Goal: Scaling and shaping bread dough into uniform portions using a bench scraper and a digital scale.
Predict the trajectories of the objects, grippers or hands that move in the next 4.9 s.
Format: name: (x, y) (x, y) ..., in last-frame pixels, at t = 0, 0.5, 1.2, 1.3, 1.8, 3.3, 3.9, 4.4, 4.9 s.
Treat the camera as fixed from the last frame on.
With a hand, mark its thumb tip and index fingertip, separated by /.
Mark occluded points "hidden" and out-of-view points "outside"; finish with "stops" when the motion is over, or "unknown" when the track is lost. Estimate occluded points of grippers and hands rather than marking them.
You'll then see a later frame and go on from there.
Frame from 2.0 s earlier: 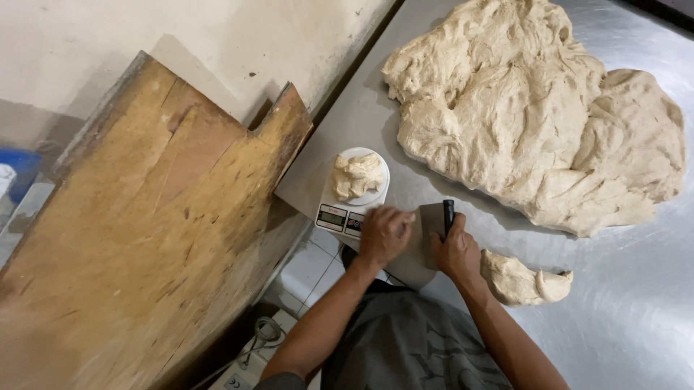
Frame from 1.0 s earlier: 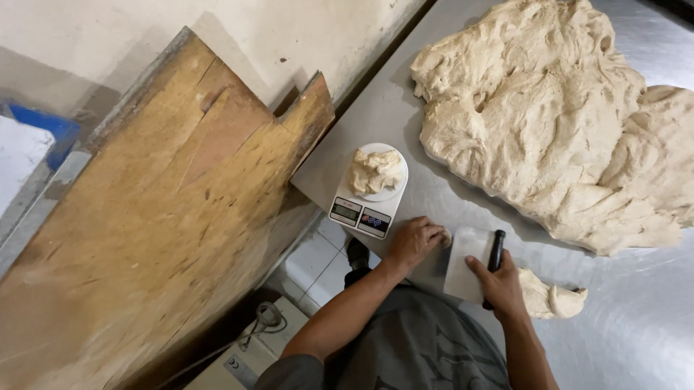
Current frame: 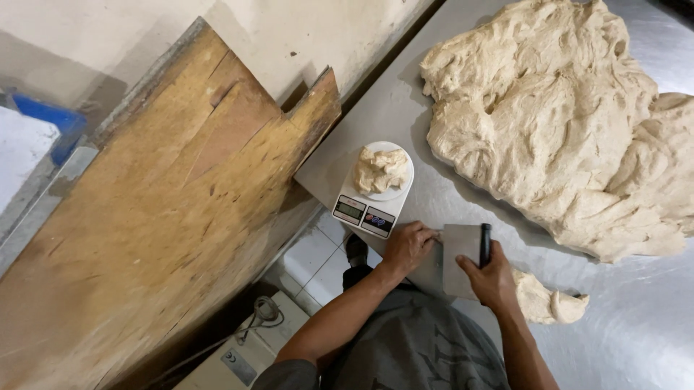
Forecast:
metal bench scraper with black handle: (465, 256) (480, 261) (470, 247) (476, 248) stops
round dough portion: (382, 170) (382, 170) (389, 163) (379, 153) (453, 239) outside outside outside hidden
left hand: (433, 242)/(435, 235) (439, 243)/(439, 230) (408, 175)/(390, 147) (395, 153)/(379, 141) (469, 234)/(477, 205) outside outside outside outside
right hand: (460, 258)/(480, 253) (473, 262)/(507, 249) (457, 252)/(487, 225) (441, 238)/(459, 216) (497, 240)/(470, 221) outside outside outside outside

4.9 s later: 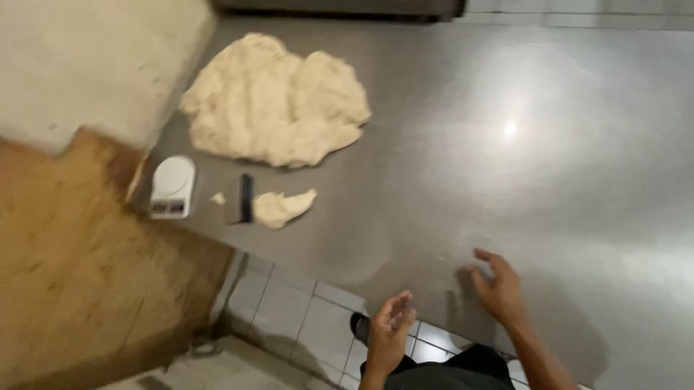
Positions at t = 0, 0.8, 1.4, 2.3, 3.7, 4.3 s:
metal bench scraper with black handle: (241, 199) (236, 199) (288, 189) (283, 205) (296, 197) (260, 196)
smooth dough portion: (280, 208) (280, 208) (276, 211) (175, 173) stops
small dough offcut: hidden hidden hidden (296, 194) (282, 201) (245, 205)
left hand: (406, 308)/(403, 294) (219, 269)/(225, 260) (267, 229)/(259, 182) (150, 176)/(148, 150) (265, 216)/(264, 193) (238, 207)/(236, 198)
right hand: (473, 268)/(479, 252) (233, 201)/(248, 187) (279, 191)/(297, 182) (273, 203)/(294, 197) (284, 195)/(304, 192) (255, 206)/(266, 192)

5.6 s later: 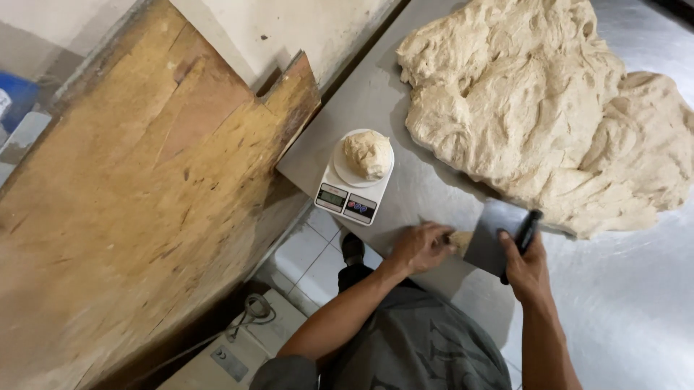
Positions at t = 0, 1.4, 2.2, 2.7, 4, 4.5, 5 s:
metal bench scraper with black handle: (501, 236) (389, 150) (482, 249) (452, 227) (462, 244) (453, 243) (474, 248)
small dough offcut: (461, 241) (488, 236) stops
left hand: (449, 249)/(450, 226) (401, 231)/(403, 226) (457, 238)/(454, 228) (435, 239)/(438, 231) (440, 239)/(440, 233) (433, 242)/(435, 237) (389, 174)/(386, 131)
right hand: (500, 235)/(507, 236) (385, 158)/(403, 149) (480, 242)/(495, 246) (449, 235)/(469, 230) (457, 245)/(480, 236) (451, 245)/(473, 237) (469, 243)/(485, 248)

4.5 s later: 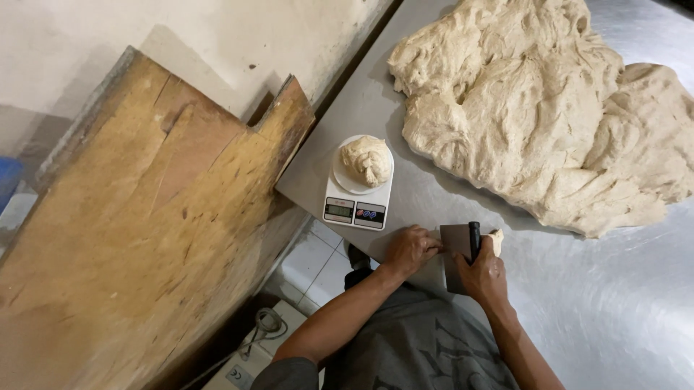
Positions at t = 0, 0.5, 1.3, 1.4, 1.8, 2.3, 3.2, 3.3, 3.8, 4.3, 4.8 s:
metal bench scraper with black handle: (459, 251) (480, 257) (568, 326) stops
smooth dough portion: (365, 160) (376, 161) (547, 335) outside outside outside outside outside outside outside hidden
left hand: (438, 252)/(440, 246) (389, 187)/(382, 145) outside/(633, 371) outside outside outside outside outside outside outside outside
right hand: (456, 254)/(479, 244) (475, 253)/(492, 256) outside/(626, 350) outside outside outside outside outside outside outside outside

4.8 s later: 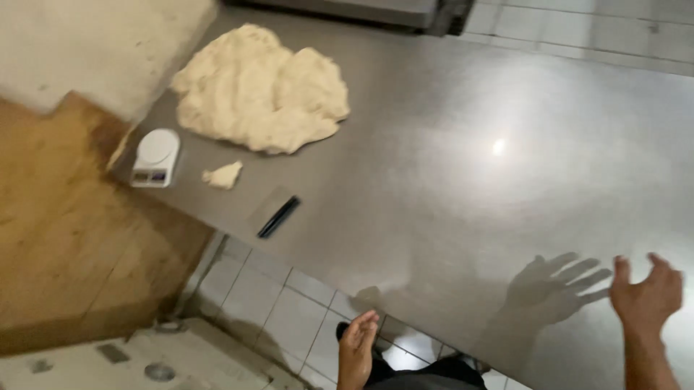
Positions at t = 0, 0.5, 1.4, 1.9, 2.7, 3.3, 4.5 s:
metal bench scraper with black handle: (272, 213) (272, 213) (215, 116) (147, 82) (157, 109) (178, 103) (193, 123)
long dough strip: hidden hidden hidden hidden (172, 123) (176, 111) (183, 141)
left hand: (373, 324)/(372, 315) (212, 299)/(214, 289) (166, 158)/(155, 145) (153, 134)/(130, 110) (178, 127)/(171, 122) (177, 123)/(169, 103) (194, 153)/(191, 130)
right hand: (622, 261)/(656, 261) (260, 226)/(282, 227) (208, 115)/(224, 103) (149, 81)/(147, 76) (158, 109)/(154, 101) (179, 102)/(181, 99) (196, 116)/(195, 114)

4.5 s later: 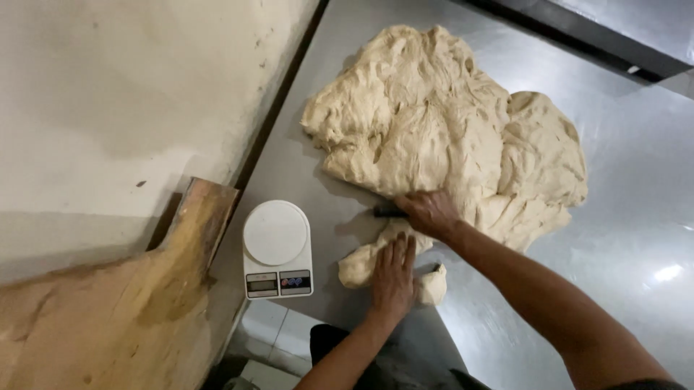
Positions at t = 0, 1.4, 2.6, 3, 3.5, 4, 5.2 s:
metal bench scraper with black handle: (393, 213) (507, 229) (526, 225) (514, 248) (557, 262) (417, 284) (390, 289)
long dough strip: (388, 249) (428, 261) (456, 280) (462, 287) (479, 284) (478, 283) (482, 288)
left hand: (418, 273)/(410, 236) (455, 260)/(441, 228) (452, 313)/(470, 291) (457, 314)/(472, 288) (403, 303)/(369, 249) (389, 308)/(389, 269) (318, 246)/(301, 208)
right hand: (406, 208)/(403, 204) (497, 236)/(505, 228) (527, 228)/(532, 220) (513, 253)/(519, 244) (558, 269)/(565, 259) (415, 287)/(432, 269) (386, 283)/(400, 275)

